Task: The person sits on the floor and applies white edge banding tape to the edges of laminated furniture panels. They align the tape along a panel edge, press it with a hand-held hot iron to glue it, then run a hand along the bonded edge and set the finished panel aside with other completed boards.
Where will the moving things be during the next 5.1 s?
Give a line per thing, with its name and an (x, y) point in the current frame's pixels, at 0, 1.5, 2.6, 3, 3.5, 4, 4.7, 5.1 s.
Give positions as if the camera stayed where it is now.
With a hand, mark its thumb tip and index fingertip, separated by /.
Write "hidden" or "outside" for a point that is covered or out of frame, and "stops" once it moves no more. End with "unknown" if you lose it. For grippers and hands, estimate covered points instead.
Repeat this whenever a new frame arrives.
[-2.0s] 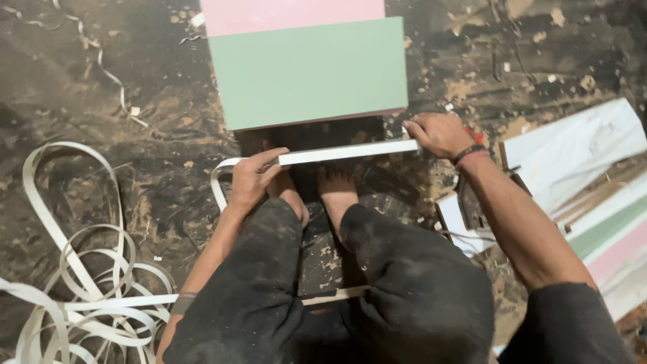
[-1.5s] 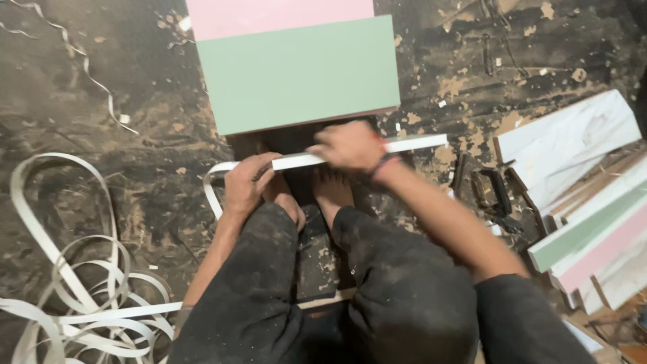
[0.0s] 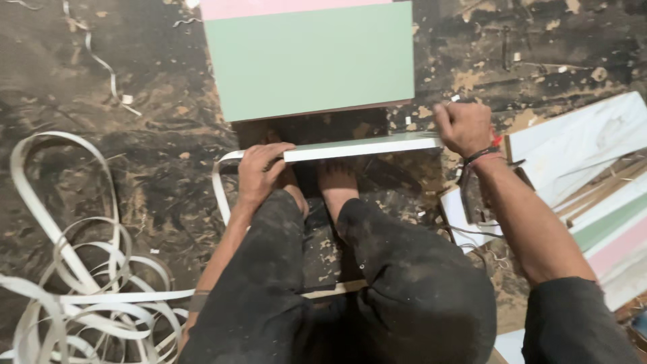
green laminated panel with white edge: (364, 147) (375, 150) (358, 138) (354, 121) (363, 128) (365, 129) (370, 130) (353, 135)
long white edge banding tape: (101, 298) (93, 304) (73, 332) (74, 329) (55, 334) (50, 345) (24, 341) (23, 345)
old dark electric iron: (483, 197) (483, 197) (483, 197) (483, 197) (483, 197) (493, 196) (520, 127) (446, 120)
left hand: (287, 160)/(292, 145) (293, 151)/(293, 138) (391, 136)/(390, 110) (344, 129)/(339, 102) (314, 135)/(314, 108) (322, 138)/(322, 113) (327, 133)/(326, 116) (327, 129)/(325, 115)
right hand: (425, 105)/(431, 118) (298, 180)/(283, 134) (383, 132)/(376, 114) (372, 121)/(372, 107) (423, 134)/(440, 102) (490, 165)/(490, 167) (556, 37)/(540, 60) (462, 22)/(479, 24)

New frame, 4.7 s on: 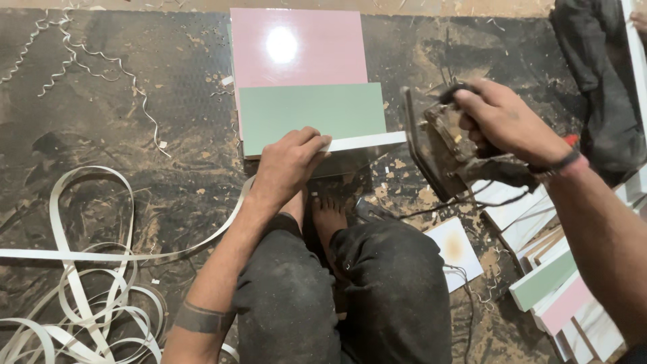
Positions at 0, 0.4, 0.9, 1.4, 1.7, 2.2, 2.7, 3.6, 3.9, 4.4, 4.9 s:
green laminated panel with white edge: (356, 152) (344, 155) (322, 161) (323, 162) (324, 162) (326, 162) (326, 165) (341, 155) (342, 157) (334, 159) (354, 159)
long white edge banding tape: (79, 291) (70, 302) (67, 319) (67, 329) (67, 329) (64, 329) (65, 330) (63, 312) (60, 308) (69, 295) (83, 274)
old dark electric iron: (450, 142) (402, 137) (349, 137) (341, 138) (339, 138) (338, 137) (341, 137) (394, 130) (391, 135) (366, 141) (495, 299)
left hand: (326, 154)/(325, 142) (326, 151)/(325, 142) (310, 148)/(307, 138) (317, 143)/(315, 151) (319, 142)/(316, 151) (319, 152)/(320, 136) (318, 152)/(317, 137) (315, 155)/(313, 139) (314, 157)/(313, 141) (310, 158)/(310, 142) (307, 162)/(309, 146)
right hand: (462, 93)/(459, 109) (407, 84)/(419, 89) (349, 82)/(369, 91) (339, 79)/(360, 89) (342, 83)/(360, 88) (338, 83)/(359, 90) (339, 83)/(362, 87) (394, 81)/(418, 83) (392, 84)/(409, 89) (368, 99)/(376, 97) (473, 265)/(477, 260)

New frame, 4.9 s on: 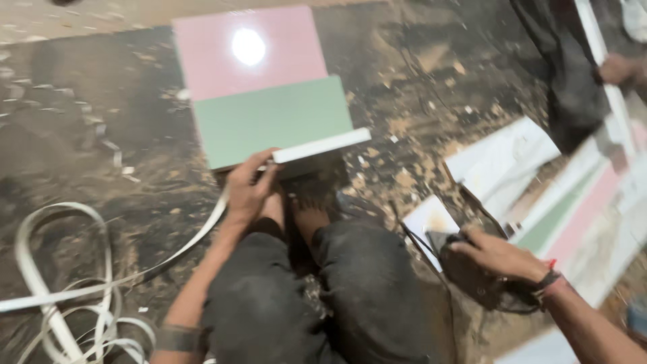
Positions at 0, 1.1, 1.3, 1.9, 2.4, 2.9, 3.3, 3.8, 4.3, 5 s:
green laminated panel with white edge: (319, 156) (319, 154) (311, 159) (318, 155) (332, 156) (326, 160) (337, 161) (342, 161) (315, 165) (352, 161)
long white edge banding tape: (56, 315) (70, 315) (54, 329) (44, 333) (50, 325) (52, 327) (54, 324) (54, 324) (61, 332) (80, 343)
old dark electric iron: (473, 268) (434, 220) stops
left hand: (273, 166)/(272, 149) (279, 165)/(275, 149) (282, 165)/(280, 150) (287, 159)/(285, 144) (276, 162)/(274, 138) (294, 160)/(294, 144) (291, 165)/(292, 149) (296, 160)/(295, 144) (266, 174)/(262, 157) (276, 188)/(277, 172)
right hand: (450, 239)/(455, 233) (342, 85)/(336, 79) (291, 122)/(299, 106) (330, 171)/(312, 124) (235, 193)/(217, 149) (324, 128)/(329, 127) (243, 166)/(242, 128) (342, 171)/(345, 118) (320, 159)/(308, 144) (416, 138)/(418, 129)

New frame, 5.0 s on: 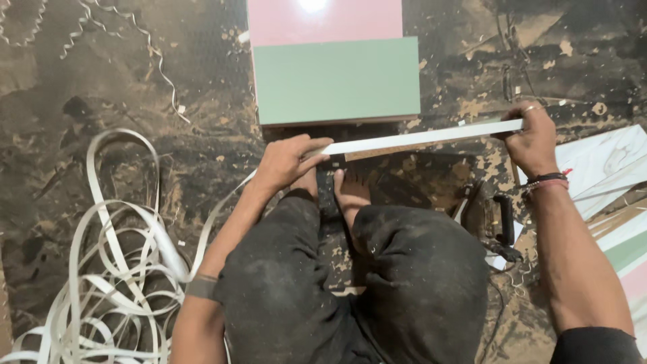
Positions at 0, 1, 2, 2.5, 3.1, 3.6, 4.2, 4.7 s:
green laminated panel with white edge: (414, 142) (369, 146) (379, 147) (396, 144) (394, 145) (379, 145) stops
long white edge banding tape: (123, 271) (124, 249) (161, 207) (163, 204) (144, 218) (137, 226) (133, 230) (131, 238)
old dark electric iron: (492, 222) (492, 222) (492, 222) (491, 221) (499, 174) (452, 153) (477, 148) (428, 150)
left hand: (325, 158)/(330, 140) (286, 161)/(292, 144) (363, 156)/(368, 146) (361, 149)/(357, 145) (356, 154)/(354, 152) (356, 149)/(355, 149) (357, 148)/(353, 147) (348, 149)/(344, 148)
right hand: (498, 127)/(504, 117) (437, 143)/(442, 129) (419, 153)/(421, 141) (510, 186)/(521, 189) (535, 149)/(516, 162) (466, 117)/(467, 126) (495, 117)/(497, 117) (442, 119)/(448, 112)

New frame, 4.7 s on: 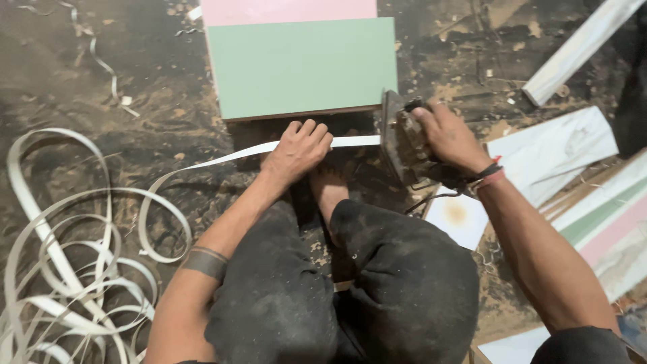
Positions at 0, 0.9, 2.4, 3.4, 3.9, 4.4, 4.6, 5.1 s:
green laminated panel with white edge: (354, 142) (361, 142) (359, 143) (358, 141) (380, 143) (379, 141) (367, 142) (356, 142)
long white edge banding tape: (73, 278) (19, 324) (104, 244) stops
old dark electric iron: (406, 142) (301, 143) (296, 147) (428, 134) (475, 189) (475, 203) stops
left hand: (324, 144)/(319, 142) (277, 141)/(274, 137) (209, 180)/(191, 159) (287, 147)/(291, 133) (294, 158)/(294, 137) (285, 153)/(290, 138) (287, 157)/(292, 141) (289, 156)/(291, 145)
right hand: (420, 109)/(426, 100) (305, 111)/(319, 116) (305, 114)/(318, 116) (447, 106)/(453, 111) (470, 167)/(472, 168) (449, 163)/(464, 146) (418, 149)/(420, 136) (408, 116)/(418, 127)

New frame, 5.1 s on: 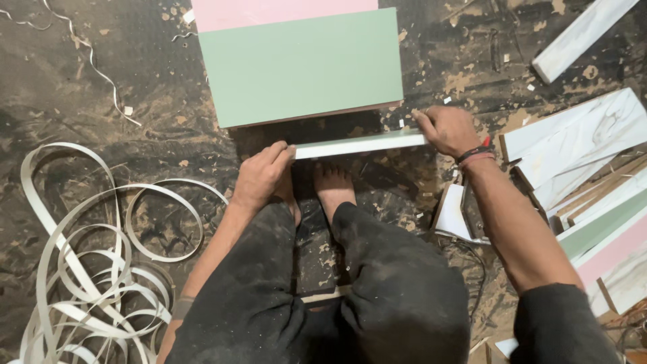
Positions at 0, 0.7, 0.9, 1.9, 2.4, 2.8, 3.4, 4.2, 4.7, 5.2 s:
green laminated panel with white edge: (359, 145) (367, 147) (373, 145) (366, 139) (364, 141) (378, 138) (371, 141) (368, 143) (371, 143) (385, 142)
left hand: (290, 162)/(291, 150) (352, 177)/(353, 130) (359, 146)/(378, 117) (311, 147)/(312, 138) (306, 150)/(314, 132) (308, 148)/(314, 130) (308, 146)/(317, 125) (306, 148)/(312, 128) (301, 146)/(308, 129) (306, 147)/(307, 136)
right hand: (416, 112)/(428, 123) (373, 122)/(382, 128) (375, 123)/(379, 125) (406, 103)/(419, 117) (406, 141)/(413, 117) (324, 164)/(326, 125) (419, 153)/(436, 110) (399, 128)/(392, 127) (369, 128)/(382, 131) (316, 134)/(325, 122)

